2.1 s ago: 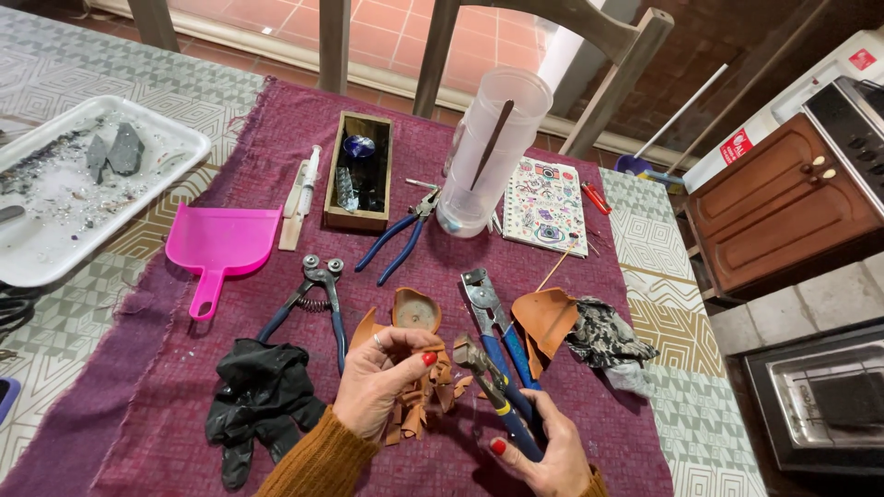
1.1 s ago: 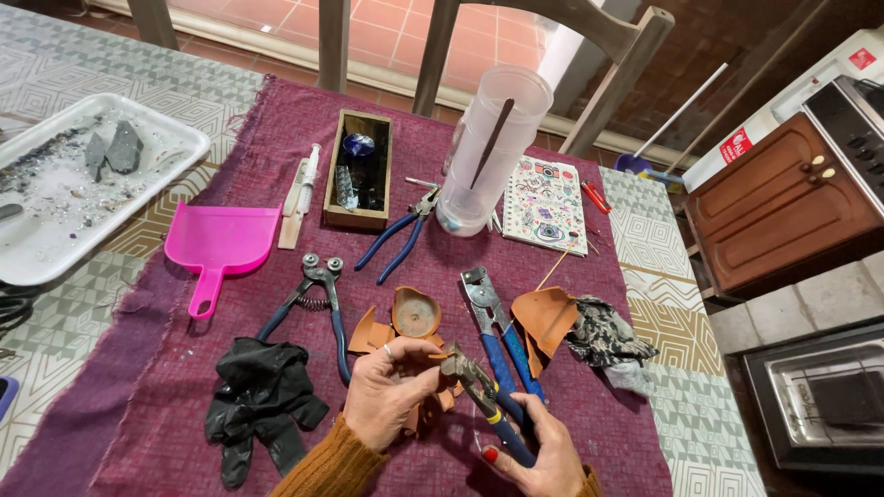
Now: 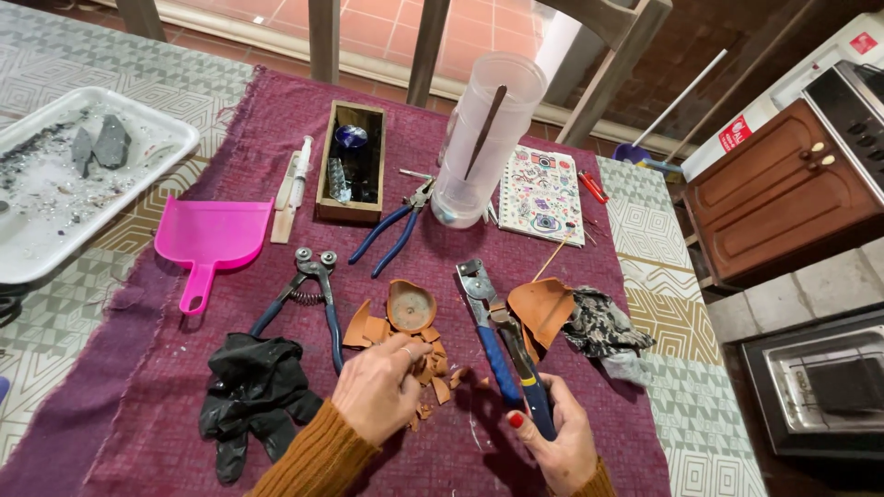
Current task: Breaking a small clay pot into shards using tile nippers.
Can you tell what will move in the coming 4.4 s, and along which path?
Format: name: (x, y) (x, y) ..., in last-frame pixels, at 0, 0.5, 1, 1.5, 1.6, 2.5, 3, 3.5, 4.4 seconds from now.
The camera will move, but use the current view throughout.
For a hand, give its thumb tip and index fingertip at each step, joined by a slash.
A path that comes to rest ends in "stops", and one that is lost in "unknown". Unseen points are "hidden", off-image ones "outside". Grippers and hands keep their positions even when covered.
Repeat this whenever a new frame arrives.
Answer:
tile nippers with navy and yellow handles: (526, 370) (531, 368) (532, 366) (526, 373) (515, 375) (478, 394) (483, 389) (507, 378) (501, 381)
left hand: (410, 375)/(425, 349) (397, 385)/(425, 366) (419, 415)/(424, 370) (418, 352)/(426, 336) (414, 335)/(423, 318) (419, 364)/(416, 344) (418, 363)/(413, 343) (420, 383)/(424, 343) (404, 349)/(391, 329)
right hand: (511, 416)/(523, 385) (517, 413)/(532, 380) (518, 412)/(531, 380) (513, 417)/(529, 378) (506, 423)/(523, 382) (477, 443)/(494, 397) (480, 440)/(495, 408) (498, 426)/(511, 386) (492, 430)/(508, 384)

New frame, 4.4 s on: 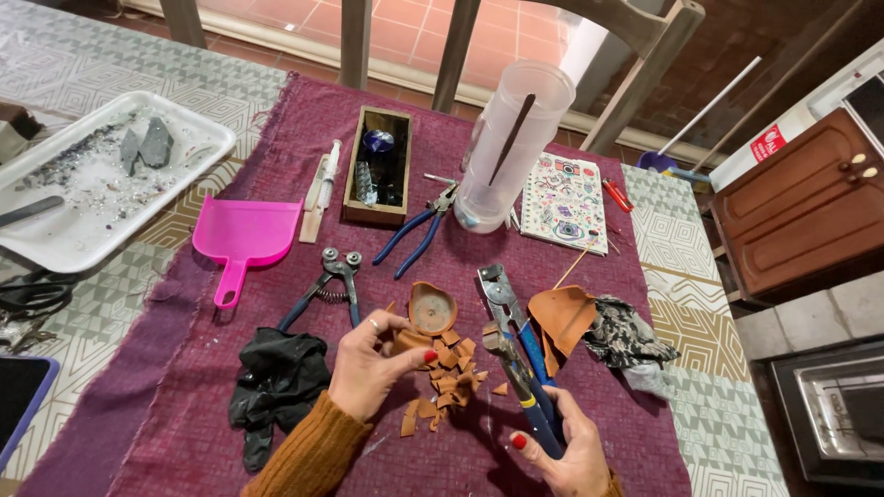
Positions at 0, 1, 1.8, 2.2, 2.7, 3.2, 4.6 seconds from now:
tile nippers with navy and yellow handles: (524, 388) (505, 394) (504, 398) (518, 389) (515, 396) (504, 398) (507, 400)
broad clay shard: (412, 341) (449, 347) (452, 349) (431, 359) (441, 353) stops
left hand: (428, 351)/(416, 331) (438, 361)/(450, 339) stops
right hand: (514, 436)/(530, 391) (500, 448)/(519, 398) (500, 451)/(514, 402) (508, 438)/(523, 404) (504, 443)/(522, 402) stops

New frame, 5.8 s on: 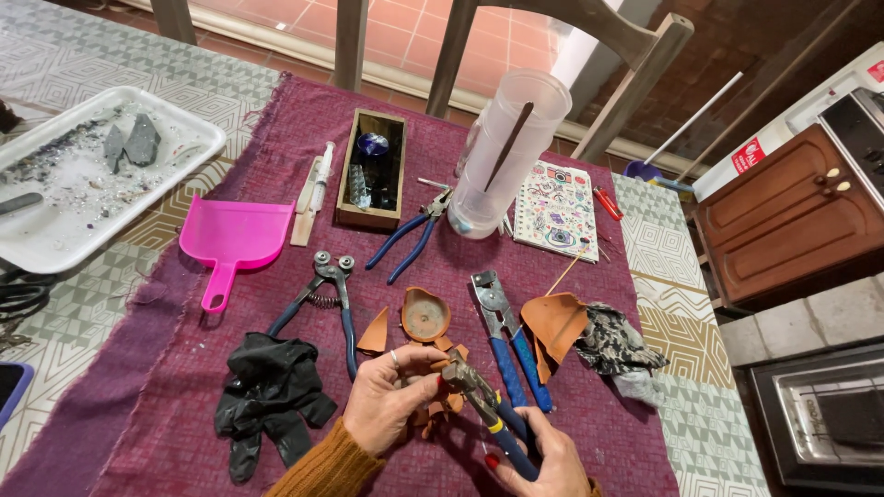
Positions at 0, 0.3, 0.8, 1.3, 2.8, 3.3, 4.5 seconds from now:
tile nippers with navy and yellow handles: (492, 410) (491, 411) (512, 398) (497, 405) (491, 411) (489, 411) (511, 396)
right hand: (497, 463)/(504, 414) (496, 462)/(503, 419) (503, 449)/(518, 411) (501, 460)/(517, 401) (505, 465)/(506, 412) (495, 465)/(501, 415) (503, 447)/(524, 396)

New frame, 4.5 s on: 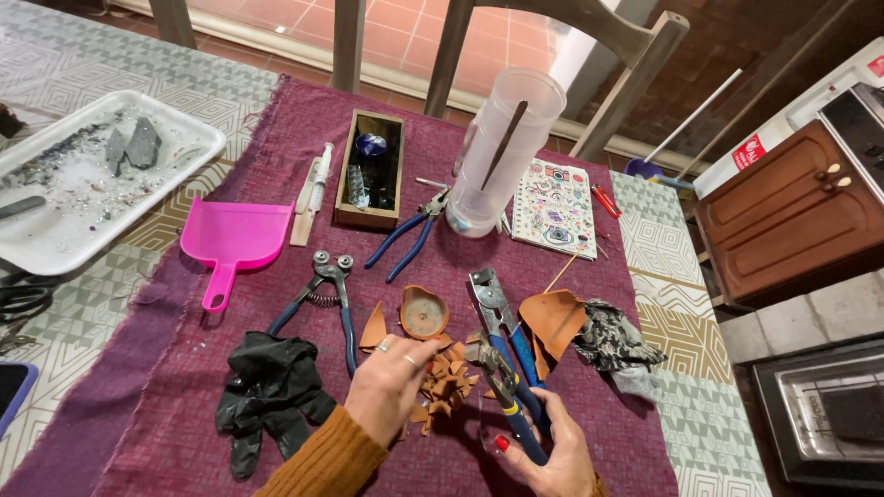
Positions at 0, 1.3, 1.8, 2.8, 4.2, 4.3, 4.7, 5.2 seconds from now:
tile nippers with navy and yellow handles: (510, 393) (494, 404) (517, 389) (504, 399) (492, 405) (495, 403) (505, 397) (504, 398)
triangular clay shard: (373, 327) (373, 327) (373, 327) (409, 331) (428, 349) (429, 350) (421, 355) (420, 355)
left hand: (425, 370)/(436, 341) (432, 375)/(434, 360) (374, 343)/(389, 313) (415, 355)/(405, 335) (430, 368)/(418, 325) (430, 368)/(420, 327) (434, 374)/(428, 328) (431, 370)/(430, 329)
right hand: (502, 443)/(523, 393) (508, 455)/(509, 416) (513, 438)/(526, 399) (509, 451)/(517, 398) (502, 455)/(509, 404) (509, 450)/(513, 413) (502, 449)/(515, 407) (507, 451)/(520, 401)

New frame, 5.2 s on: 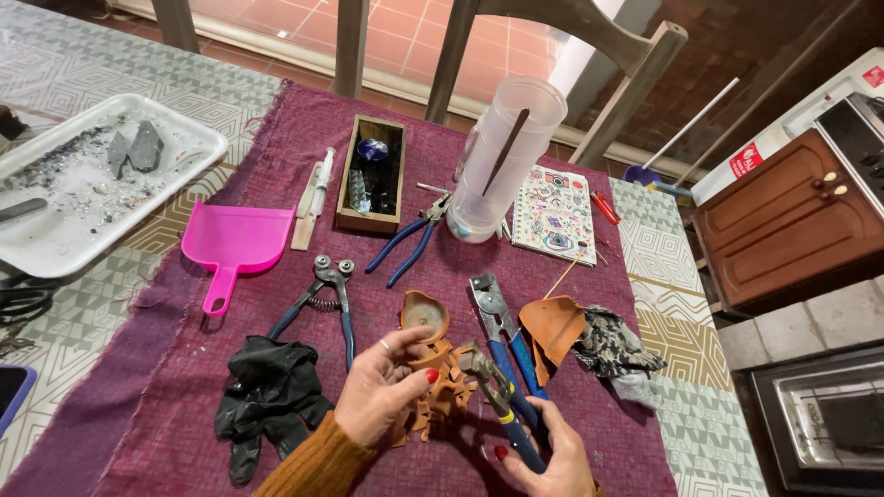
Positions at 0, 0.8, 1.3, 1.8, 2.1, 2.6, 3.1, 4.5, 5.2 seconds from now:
tile nippers with navy and yellow handles: (504, 402) (495, 410) (491, 412) (495, 408) (496, 408) (494, 408) (491, 411) (498, 409) (489, 413)
triangular clay shard: (421, 359) (431, 357) (436, 356) (429, 355) (435, 361) (442, 357) (441, 357) (439, 361) (441, 364)
left hand: (432, 374)/(431, 332) (427, 368)/(425, 340) (432, 370)/(438, 347) (425, 368)/(420, 321) (434, 378)/(428, 322) (436, 378)/(440, 350) (437, 379)/(442, 356) (430, 372)/(431, 363) (431, 369)/(440, 362)
right hand: (507, 455)/(520, 405) (503, 463)/(510, 405) (505, 463)/(509, 405) (502, 461)/(509, 407) (504, 462)/(511, 404) (504, 464)/(505, 411) (502, 468)/(503, 418) (509, 466)/(511, 408) (505, 469)/(511, 407)

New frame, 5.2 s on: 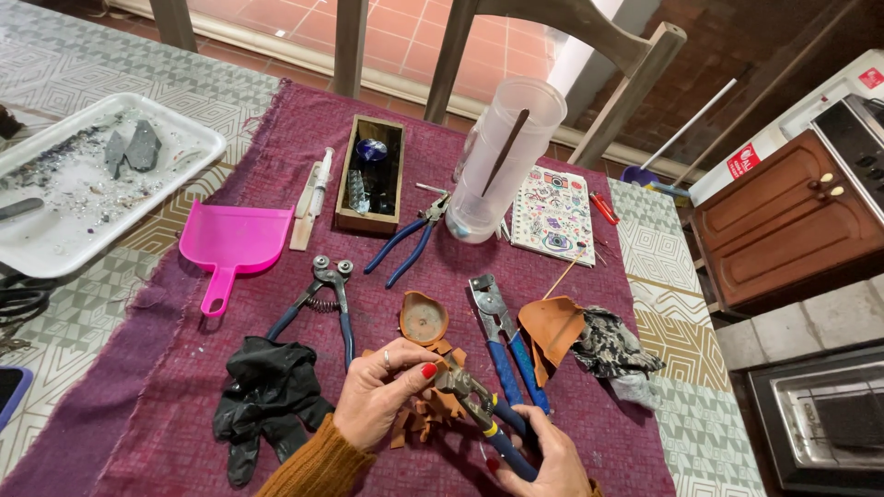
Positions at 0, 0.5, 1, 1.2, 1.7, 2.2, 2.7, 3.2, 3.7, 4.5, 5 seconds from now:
tile nippers with navy and yellow handles: (488, 414) (487, 414) (523, 401) (527, 399) (518, 400) (497, 408) (491, 413) (498, 407) (502, 407) (491, 415) (492, 414)
left hand: (430, 370)/(438, 364) (427, 370)/(437, 364) (421, 372)/(426, 366) (430, 394)/(439, 363) (436, 386)/(444, 361) (429, 374)/(436, 354) (433, 377)/(440, 357) (427, 369)/(435, 358) (430, 376)/(428, 355) (436, 383)/(438, 363) (435, 382)/(438, 363)
right hand: (504, 471)/(510, 408) (503, 467)/(506, 413) (516, 448)/(534, 398) (517, 446)/(534, 398) (515, 453)/(529, 402) (506, 469)/(521, 405) (504, 470)/(509, 413) (507, 459)/(518, 407) (512, 461)/(522, 409) (505, 470)/(511, 407) (505, 465)/(508, 425)

